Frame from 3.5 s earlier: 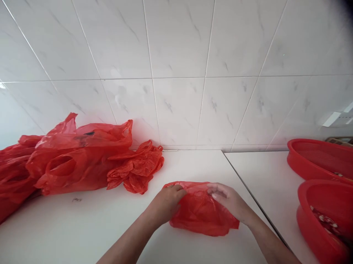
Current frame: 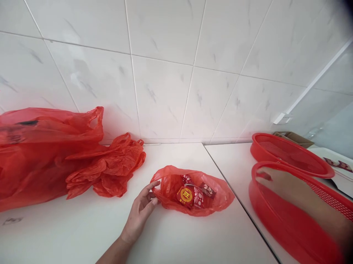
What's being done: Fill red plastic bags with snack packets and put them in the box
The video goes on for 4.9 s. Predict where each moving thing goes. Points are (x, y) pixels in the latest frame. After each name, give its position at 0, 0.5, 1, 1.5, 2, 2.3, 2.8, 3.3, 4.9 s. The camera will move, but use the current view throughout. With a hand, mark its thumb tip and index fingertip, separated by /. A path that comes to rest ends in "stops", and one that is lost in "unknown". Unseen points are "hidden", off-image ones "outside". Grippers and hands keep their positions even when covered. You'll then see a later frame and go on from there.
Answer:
red plastic bag: (192, 192) (190, 192) (192, 193) (180, 194) (194, 194) (192, 182) (180, 189) (186, 200) (177, 194)
left hand: (157, 197)/(160, 182) (158, 196)/(158, 181) (158, 196)/(158, 181) (156, 198)/(158, 182) (155, 190)/(157, 182) (141, 157)/(141, 150) (144, 142)/(150, 140) (177, 168)/(177, 158) (175, 233)/(169, 219)

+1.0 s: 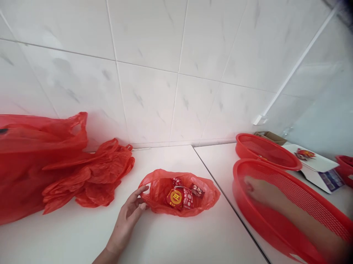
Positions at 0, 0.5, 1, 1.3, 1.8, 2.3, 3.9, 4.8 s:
red plastic bag: (179, 194) (168, 196) (182, 195) (177, 182) (162, 188) (169, 199) (165, 196) outside
left hand: (145, 201)/(147, 186) (144, 203)/(146, 187) (142, 195)/(145, 187) (126, 162)/(127, 155) (128, 146)/(134, 144) (163, 170)/(162, 160) (161, 234)/(156, 222) outside

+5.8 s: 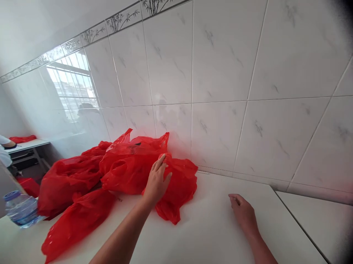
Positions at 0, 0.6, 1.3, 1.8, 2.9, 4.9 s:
red plastic bag: hidden (208, 188) (227, 237) (215, 235) outside (221, 244)
bunch of crumpled red bags: (178, 187) (165, 197) (170, 185) stops
left hand: (169, 172)/(169, 166) (189, 221)/(198, 205) (209, 217)/(214, 215) (183, 203)/(180, 207) (193, 247)/(202, 229) (201, 220)/(198, 222)
right hand: (231, 198)/(227, 198) (230, 191)/(227, 189) (224, 263)/(207, 241) outside/(248, 254) outside unknown

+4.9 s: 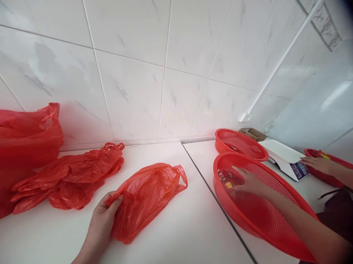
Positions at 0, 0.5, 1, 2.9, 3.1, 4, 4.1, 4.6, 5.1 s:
red plastic bag: (146, 199) (144, 199) (144, 198) (148, 199) (149, 199) (150, 200) (154, 198) (146, 185) (135, 220)
handful of red and yellow snack packets: hidden hidden hidden (157, 193) (157, 193) (157, 193) (157, 193) (145, 184) (140, 207)
small red and white snack packet: hidden hidden hidden hidden (217, 159) (136, 192) (136, 192) hidden hidden
left hand: (125, 194)/(124, 197) (125, 195)/(124, 195) (126, 197)/(125, 195) (128, 196)/(134, 191) (127, 195)/(134, 191) (122, 205)/(115, 193) (129, 219)/(127, 198) (90, 174)/(91, 167) (138, 171)/(139, 166)

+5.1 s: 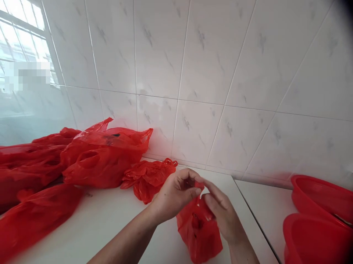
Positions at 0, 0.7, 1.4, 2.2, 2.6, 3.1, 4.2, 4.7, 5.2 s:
red plastic bag: (199, 231) (200, 231) (199, 228) (196, 228) (191, 238) (81, 207) (64, 213) stops
red plastic bag: hidden hidden hidden hidden hidden hidden (157, 168) (184, 180) (185, 199)
left hand: (202, 189)/(202, 185) (190, 197)/(193, 200) (187, 202)/(191, 205) (190, 245)/(189, 224) (179, 239)/(195, 221) (81, 205)/(99, 184) (146, 160)/(144, 159) (167, 177)/(165, 181) (163, 200)/(162, 205)
right hand: (205, 189)/(196, 180) (208, 193)/(197, 200) (204, 196)/(195, 190) (217, 197)/(216, 193) (215, 199)/(216, 194) (214, 198)/(214, 195) (206, 204)/(204, 202) (200, 193)/(192, 193) (212, 192)/(208, 192)

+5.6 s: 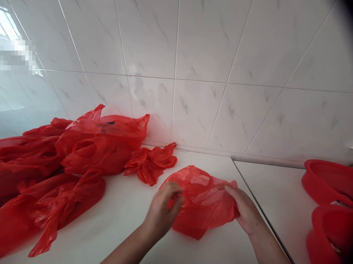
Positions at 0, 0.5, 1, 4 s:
red plastic bag: (201, 202) (210, 215) (206, 198) (200, 196)
left hand: (180, 197)/(181, 191) (187, 192)/(186, 194) (178, 193)/(175, 190) (175, 191)/(179, 185)
right hand: (225, 186)/(219, 188) (241, 200)/(241, 189) (234, 211)/(232, 208) unknown

